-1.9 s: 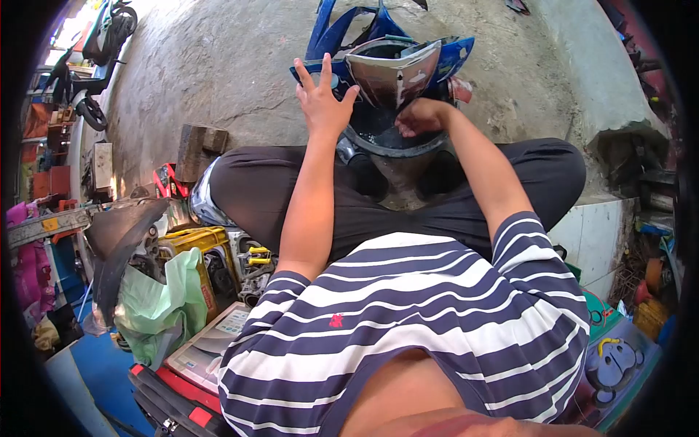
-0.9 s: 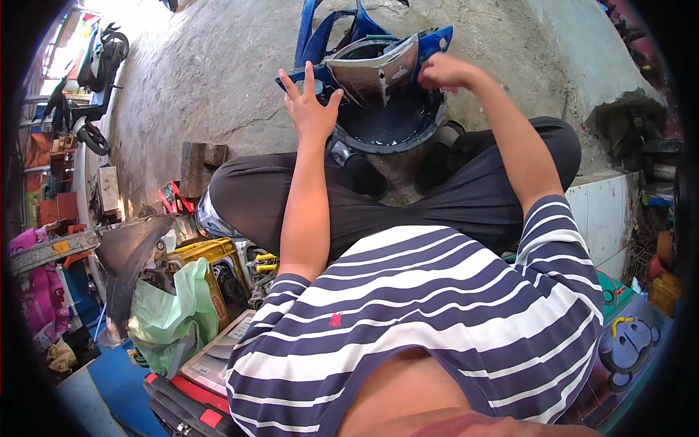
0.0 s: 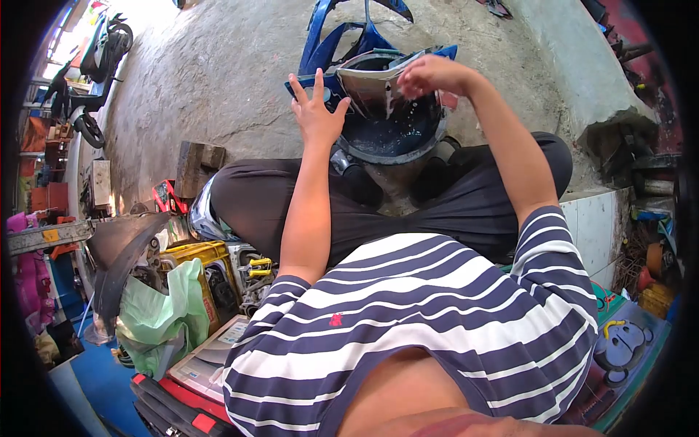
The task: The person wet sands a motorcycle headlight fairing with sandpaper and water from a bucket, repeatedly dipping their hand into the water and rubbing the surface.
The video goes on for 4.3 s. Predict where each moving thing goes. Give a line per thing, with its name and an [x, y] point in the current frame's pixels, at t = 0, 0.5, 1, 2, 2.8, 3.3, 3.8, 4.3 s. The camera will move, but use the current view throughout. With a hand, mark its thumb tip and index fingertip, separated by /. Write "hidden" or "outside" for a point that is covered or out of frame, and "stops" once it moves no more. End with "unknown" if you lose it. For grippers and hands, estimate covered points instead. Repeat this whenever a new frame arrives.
blue and silver headlight fairing: [381, 87] [384, 87] [384, 87] [385, 87] [387, 88] [396, 97] [390, 103] [390, 108]
piece of sandpaper: [449, 101] [449, 101] [449, 101] [444, 93] [482, 65] [464, 75] [439, 80] [430, 72]
left hand: [347, 100]/[319, 68] [348, 102]/[321, 69] [347, 103]/[320, 70] [350, 107]/[319, 70] [361, 101]/[333, 70] [372, 89]/[346, 83] [360, 76]/[338, 73] [351, 82]/[331, 86]
right hand: [406, 79]/[398, 84] [421, 101]/[415, 104] [394, 137]/[393, 143] [454, 94]/[455, 99] [488, 63]/[492, 55] [468, 76]/[478, 54] [447, 87]/[439, 74] [438, 87]/[433, 75]

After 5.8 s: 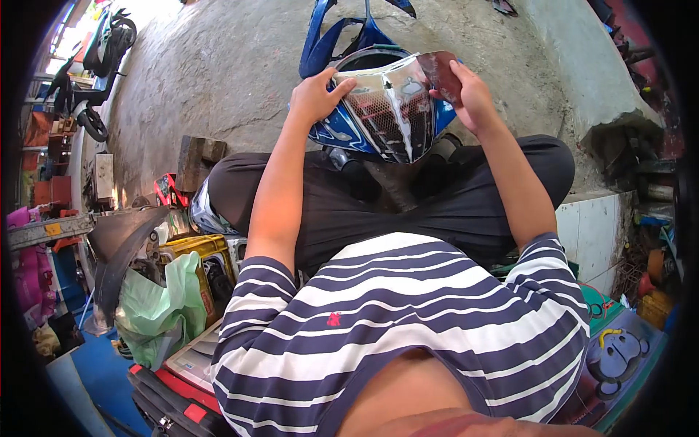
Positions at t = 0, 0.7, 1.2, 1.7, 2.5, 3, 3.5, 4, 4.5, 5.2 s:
piece of sandpaper: [439, 74] [401, 89] [393, 110] [398, 91] [397, 89] [407, 76] [439, 59] [407, 58] [394, 82] [393, 83]
right hand: [452, 61]/[434, 57] [416, 104]/[401, 92] [416, 123]/[395, 113] [416, 103]/[397, 94] [408, 104]/[406, 89] [426, 100]/[421, 88] [448, 61]/[446, 46] [420, 76]/[410, 58] [416, 94]/[400, 82] [417, 92]/[404, 85]

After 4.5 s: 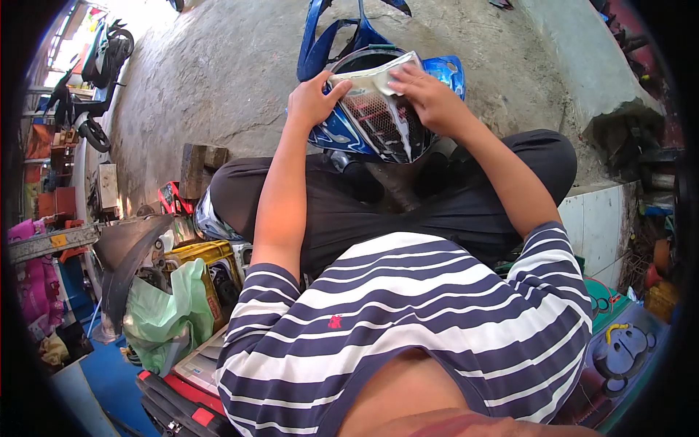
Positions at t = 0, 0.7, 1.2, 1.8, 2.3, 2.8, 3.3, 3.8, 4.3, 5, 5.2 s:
blue and silver headlight fairing: [384, 111] [383, 114] [386, 114] [377, 112] [386, 116] [389, 124] [388, 127] [389, 125] [390, 127] [400, 123] [399, 126]
piece of sandpaper: [389, 82] [388, 83] [396, 72] [381, 84] [405, 54] [423, 54] [389, 96] [441, 73] [410, 81] stops
left hand: [350, 83]/[334, 79] [351, 85]/[334, 82] [354, 88]/[334, 78] [346, 103]/[323, 70] [358, 106]/[342, 85] [365, 100]/[340, 95] [365, 98]/[342, 95] [367, 101]/[340, 94] [366, 103]/[343, 95] [378, 99]/[351, 93] [379, 102]/[350, 94]
right hand: [412, 93]/[395, 82] [413, 91]/[400, 84] [420, 78]/[407, 69] [405, 100]/[395, 87] [428, 73]/[416, 59] [444, 74]/[432, 58] [417, 106]/[402, 100] [463, 89]/[451, 77] [431, 100]/[424, 91] [427, 95]/[415, 74] [431, 93]/[420, 73]

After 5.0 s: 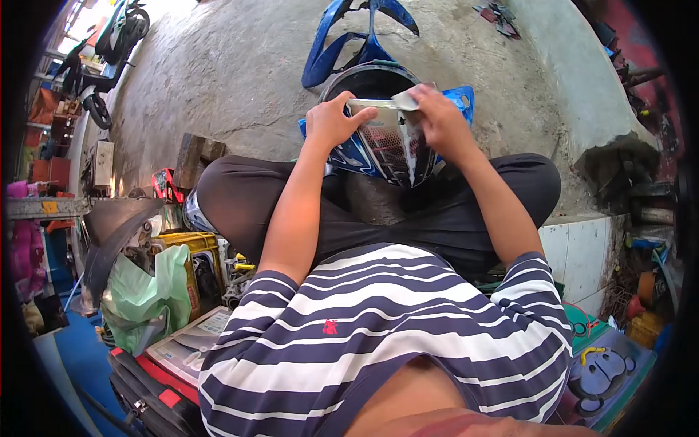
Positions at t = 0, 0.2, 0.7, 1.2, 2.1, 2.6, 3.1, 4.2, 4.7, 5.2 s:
blue and silver headlight fairing: [393, 138] [392, 140] [382, 144] [384, 141] [383, 123] stops
piece of sandpaper: [405, 101] [408, 98] [400, 99] [392, 108] [389, 96] [408, 79] [396, 87] [412, 77] [396, 91] [402, 87]
left hand: [375, 112]/[351, 104] [375, 115]/[349, 105] [360, 118]/[335, 107] [365, 114]/[342, 103] [363, 115]/[349, 90] unknown
right hand: [421, 113]/[412, 92] [425, 111]/[418, 91] [413, 114]/[408, 93] [409, 120]/[398, 102] [408, 105]/[399, 88] [421, 89]/[415, 72] [410, 99]/[404, 81] [422, 89]/[419, 74] [412, 100]/[408, 85] [414, 100]/[408, 84]

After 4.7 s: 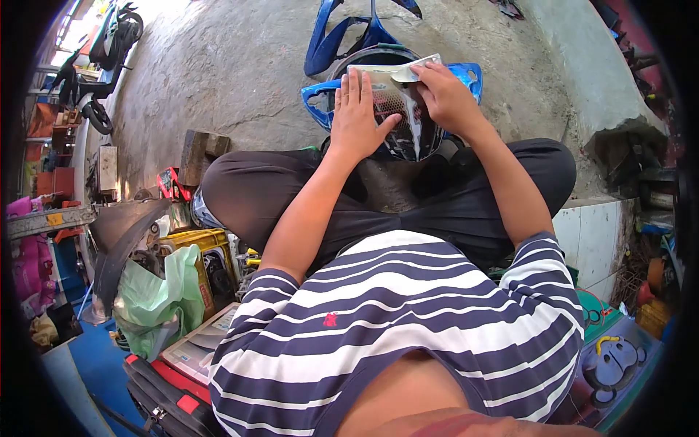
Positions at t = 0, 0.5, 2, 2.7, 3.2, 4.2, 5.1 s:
piece of sandpaper: [405, 74] [412, 70] [423, 72] [424, 72] [426, 71] [396, 90] [396, 89]
right hand: [422, 83]/[418, 68] [424, 83]/[418, 67] [432, 86]/[431, 70] [437, 84]/[437, 67] [438, 86]/[437, 68] [413, 105]/[409, 83] [411, 105]/[412, 85]

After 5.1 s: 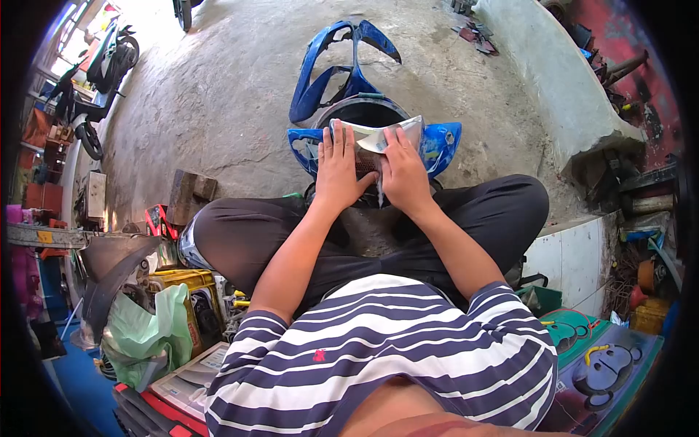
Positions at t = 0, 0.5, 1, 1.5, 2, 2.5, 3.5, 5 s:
piece of sandpaper: [374, 141] [390, 129] [416, 119] [377, 141] [405, 122] [393, 126] stops
right hand: [387, 156]/[388, 136] [397, 146]/[401, 124] [419, 135]/[426, 115] [393, 152]/[396, 135] [408, 138]/[413, 122] [398, 141]/[400, 131] [398, 143]/[398, 132] [402, 141]/[403, 133]

